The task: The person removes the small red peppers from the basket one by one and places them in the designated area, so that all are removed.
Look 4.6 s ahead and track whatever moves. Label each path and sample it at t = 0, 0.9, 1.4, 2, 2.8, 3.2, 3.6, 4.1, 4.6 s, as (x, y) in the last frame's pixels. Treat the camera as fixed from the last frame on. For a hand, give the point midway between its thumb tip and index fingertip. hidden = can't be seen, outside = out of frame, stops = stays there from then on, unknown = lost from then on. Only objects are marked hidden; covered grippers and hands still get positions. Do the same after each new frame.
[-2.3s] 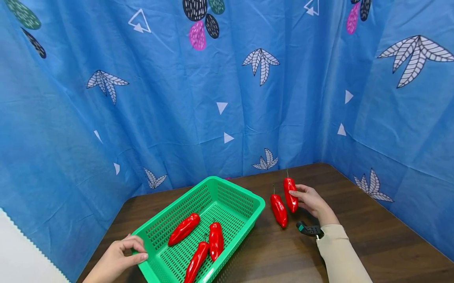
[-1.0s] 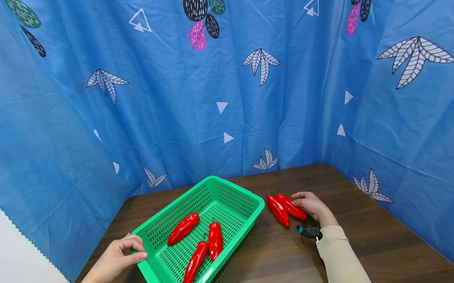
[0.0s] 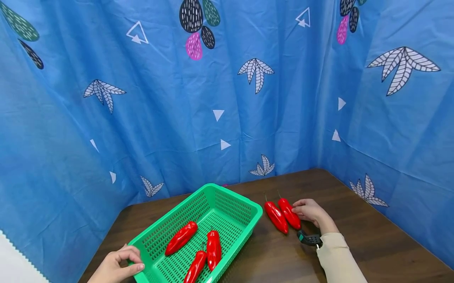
right hand: (294, 210) (295, 210) (292, 208) (292, 208) (287, 196) (266, 193) (238, 192) (214, 207) (208, 221)

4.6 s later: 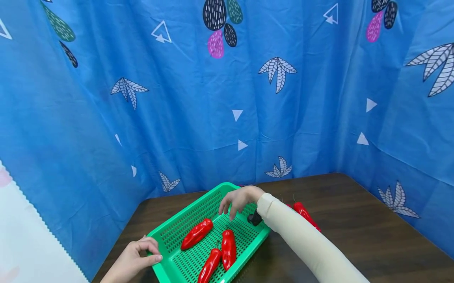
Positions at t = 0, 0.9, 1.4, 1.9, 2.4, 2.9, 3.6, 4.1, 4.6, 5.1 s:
right hand: (223, 220) (224, 234) (224, 239) (227, 241) (228, 241) (229, 244) (229, 242) (228, 240) (225, 235) (226, 227)

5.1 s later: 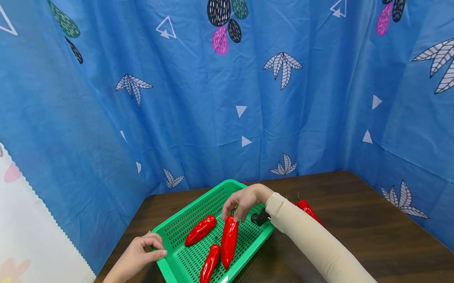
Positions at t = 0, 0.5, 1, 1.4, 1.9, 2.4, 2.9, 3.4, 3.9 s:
red pepper: (229, 241) (229, 235) (233, 223) (234, 218) (241, 202) (254, 200) (268, 206) (281, 208) (287, 205)
right hand: (229, 224) (231, 218) (238, 208) (241, 203) (250, 188) (264, 185) (274, 187) (283, 187) (287, 184)

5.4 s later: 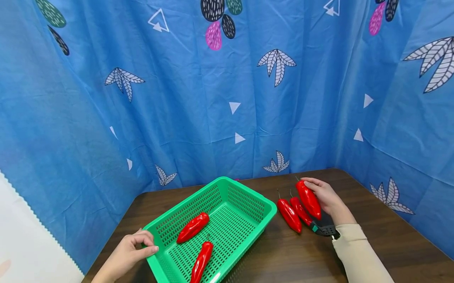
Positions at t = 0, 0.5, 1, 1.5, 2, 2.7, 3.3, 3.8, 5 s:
red pepper: (309, 200) (314, 205) (314, 209) stops
right hand: (302, 181) (309, 188) (310, 193) (310, 194) (310, 194) (309, 196) (308, 196) (306, 181) (209, 196)

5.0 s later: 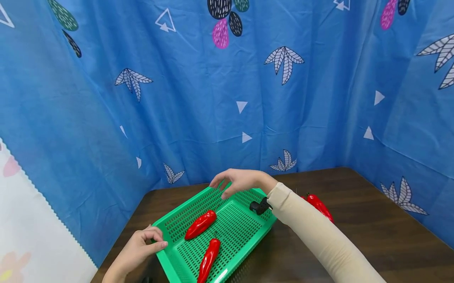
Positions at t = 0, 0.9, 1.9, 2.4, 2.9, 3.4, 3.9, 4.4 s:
right hand: (215, 195) (207, 223) (211, 246) (212, 249) (214, 249) (214, 251) stops

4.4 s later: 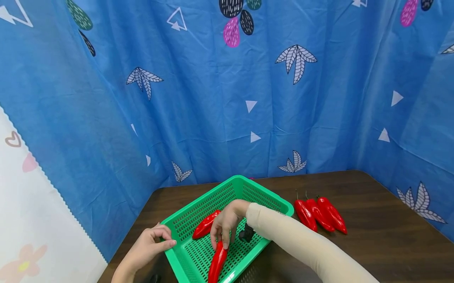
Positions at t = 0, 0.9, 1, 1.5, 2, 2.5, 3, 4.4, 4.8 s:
red pepper: (218, 262) (216, 262) (216, 262) (216, 261) (214, 247) (216, 234) (216, 228) (231, 220) (238, 219)
right hand: (220, 252) (217, 253) (217, 252) (218, 250) (219, 234) (222, 221) (226, 215) (245, 208) (251, 208)

